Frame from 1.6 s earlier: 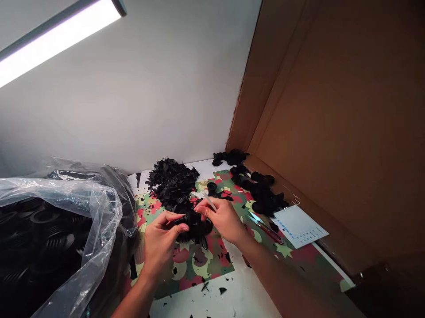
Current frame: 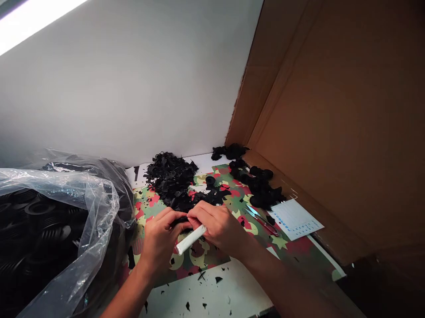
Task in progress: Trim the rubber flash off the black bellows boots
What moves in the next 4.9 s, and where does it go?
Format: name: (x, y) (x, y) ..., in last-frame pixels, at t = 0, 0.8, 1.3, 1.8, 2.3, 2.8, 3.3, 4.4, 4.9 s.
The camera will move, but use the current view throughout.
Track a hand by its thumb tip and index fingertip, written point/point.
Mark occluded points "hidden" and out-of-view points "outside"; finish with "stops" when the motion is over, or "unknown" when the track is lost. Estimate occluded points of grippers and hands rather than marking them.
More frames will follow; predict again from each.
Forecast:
black rubber bellows boot: (182, 221) (186, 220) (188, 221) (179, 209) (180, 208) (187, 210) (165, 206) (187, 232) hidden
white stick-shaped trimming tool: (191, 238) (204, 209) (195, 213) (215, 192) (215, 194) (200, 203) (198, 224) (207, 216) (211, 200)
left hand: (185, 217)/(190, 221) (190, 216)/(190, 221) (187, 216)/(192, 223) (182, 211)/(180, 200) (175, 207)/(180, 200) (194, 214)/(189, 205) (163, 197)/(165, 202) (196, 244)/(196, 232) (17, 228)/(32, 209)
right hand: (192, 215)/(191, 224) (193, 216)/(194, 221) (198, 222)/(200, 224) (196, 204)/(198, 207) (194, 199)/(196, 203) (193, 202)/(194, 207) (187, 228)/(192, 231) (195, 219)/(200, 224) (201, 199)/(202, 203)

